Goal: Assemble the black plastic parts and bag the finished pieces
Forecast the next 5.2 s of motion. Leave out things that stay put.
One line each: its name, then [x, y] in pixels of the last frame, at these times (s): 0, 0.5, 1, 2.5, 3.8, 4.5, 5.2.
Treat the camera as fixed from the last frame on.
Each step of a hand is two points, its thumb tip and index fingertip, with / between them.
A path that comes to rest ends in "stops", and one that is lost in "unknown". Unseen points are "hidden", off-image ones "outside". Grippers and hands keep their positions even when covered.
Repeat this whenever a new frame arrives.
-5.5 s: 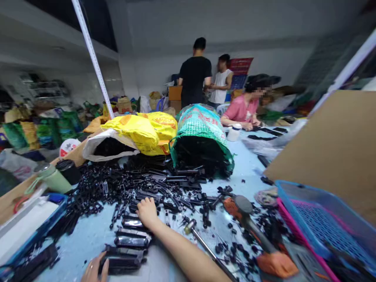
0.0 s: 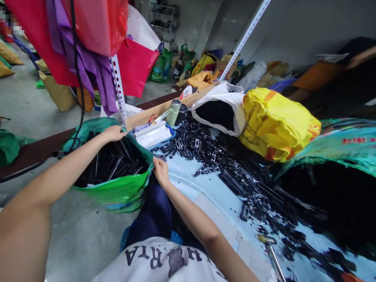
green woven bag with black handles: [112, 168] [182, 188] stops
black plastic channel housing: hidden hidden hidden [282, 179] [255, 217] [228, 217] [239, 219]
small black plastic clip: hidden hidden hidden [211, 205] [242, 207] hidden hidden
left hand: [129, 134]/[124, 134] [198, 187]/[197, 179] [196, 148]/[188, 144] [207, 207]/[208, 201] [237, 207]/[242, 199] [218, 212]/[227, 215] [242, 205]/[238, 202]
right hand: [153, 159]/[153, 169] [190, 199]/[189, 206] [247, 255]/[237, 251] [268, 180]/[276, 173] [241, 220]/[242, 204] [342, 243]/[346, 242] [269, 238]/[248, 226]

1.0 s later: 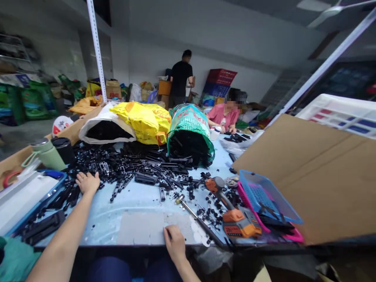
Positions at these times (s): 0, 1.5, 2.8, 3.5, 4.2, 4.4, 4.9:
black plastic channel housing: hidden [155, 157] [140, 203] [144, 214] [138, 212] [138, 212] [135, 217]
long black plastic arm: hidden hidden hidden hidden [153, 210] [154, 220] [154, 228]
small black plastic clip: hidden [130, 216] [133, 201] hidden hidden hidden hidden
left hand: [98, 174]/[89, 175] [129, 222]/[129, 215] [133, 204]/[136, 193] [139, 216]/[147, 211] [142, 197]/[143, 195] [144, 208]/[147, 199] [151, 235]/[148, 215]
right hand: [167, 229]/[163, 233] [155, 162]/[158, 154] [143, 211]/[141, 196] [196, 170]/[198, 167] [158, 207]/[151, 209] [155, 222]/[152, 227] [156, 230]/[159, 227]

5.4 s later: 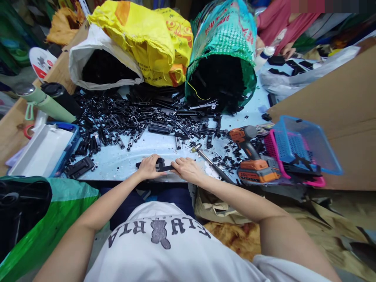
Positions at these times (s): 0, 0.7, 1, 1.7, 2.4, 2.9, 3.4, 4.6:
black plastic channel housing: [150, 164] [150, 164] [159, 162] stops
long black plastic arm: [169, 168] [168, 166] [176, 166] [181, 167] [181, 167] [176, 168] [176, 168] [173, 166]
left hand: [165, 173]/[161, 160] [165, 171]/[160, 162] [160, 147]/[159, 141] [143, 127]/[146, 127] [144, 159]/[141, 157] [146, 162]/[145, 159] [147, 163]/[149, 160] [166, 162]/[160, 161]
right hand: [171, 170]/[173, 167] [172, 167]/[173, 164] [176, 168]/[177, 163] [195, 145]/[194, 143] [176, 155]/[174, 154] [172, 164]/[170, 164] [171, 164]/[169, 162] [173, 170]/[182, 166]

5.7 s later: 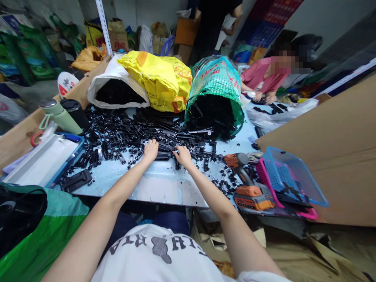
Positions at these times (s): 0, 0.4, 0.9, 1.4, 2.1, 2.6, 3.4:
black plastic channel housing: [163, 155] [159, 150] [157, 147] [147, 161] [141, 163] [138, 173] [117, 190]
flat black plastic plate: hidden hidden hidden [152, 144] [140, 153] [139, 163] [115, 179]
left hand: [156, 148]/[157, 146] [151, 144]/[149, 145] [150, 144]/[148, 145] [142, 156]/[141, 158] [143, 158]/[142, 151] unknown
right hand: [173, 153]/[174, 149] [166, 148]/[168, 148] [169, 146]/[167, 144] [165, 141]/[165, 138] [147, 163]/[147, 164] [148, 157]/[150, 162] [124, 198]/[125, 189]

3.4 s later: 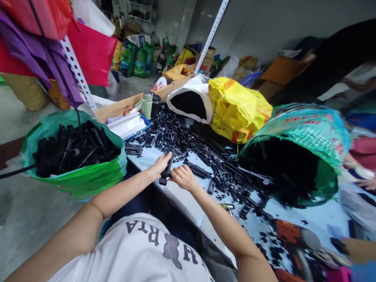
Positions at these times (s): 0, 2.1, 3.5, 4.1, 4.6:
black plastic channel housing: [166, 171] [175, 160] hidden hidden hidden
flat black plastic plate: [169, 162] [174, 148] hidden hidden hidden
left hand: [174, 152]/[172, 161] [175, 149]/[176, 149] [110, 132]/[94, 121] [188, 163]/[187, 158] [182, 156]/[182, 153]
right hand: [168, 180]/[170, 175] [181, 168]/[178, 171] [186, 173]/[187, 179] [196, 173]/[198, 166] [207, 141]/[208, 138]

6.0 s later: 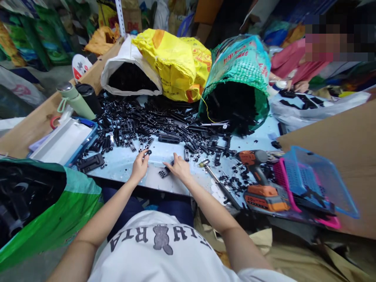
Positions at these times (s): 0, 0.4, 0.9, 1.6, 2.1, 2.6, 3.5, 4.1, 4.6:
black plastic channel housing: [166, 172] [166, 163] [166, 162] [166, 172] [160, 169] [159, 170] [165, 173] stops
small black plastic clip: [148, 153] [154, 161] [157, 159] hidden hidden hidden hidden [157, 181] [156, 181]
long black plastic arm: hidden hidden hidden hidden [213, 143] [180, 176] [191, 183] [191, 183] [182, 182]
left hand: [148, 155]/[149, 150] [155, 162]/[155, 156] [159, 161]/[160, 153] [161, 172]/[168, 167] [166, 173]/[169, 167] [174, 178]/[172, 167] [197, 156]/[198, 154] [154, 165]/[154, 161] [157, 170]/[158, 165]
right hand: [167, 162]/[172, 155] [163, 163]/[164, 154] [164, 168]/[162, 155] [214, 145]/[214, 142] [210, 143]/[211, 139] [179, 180]/[182, 176] [204, 171]/[204, 169] [186, 174]/[184, 174] [180, 175]/[180, 176]

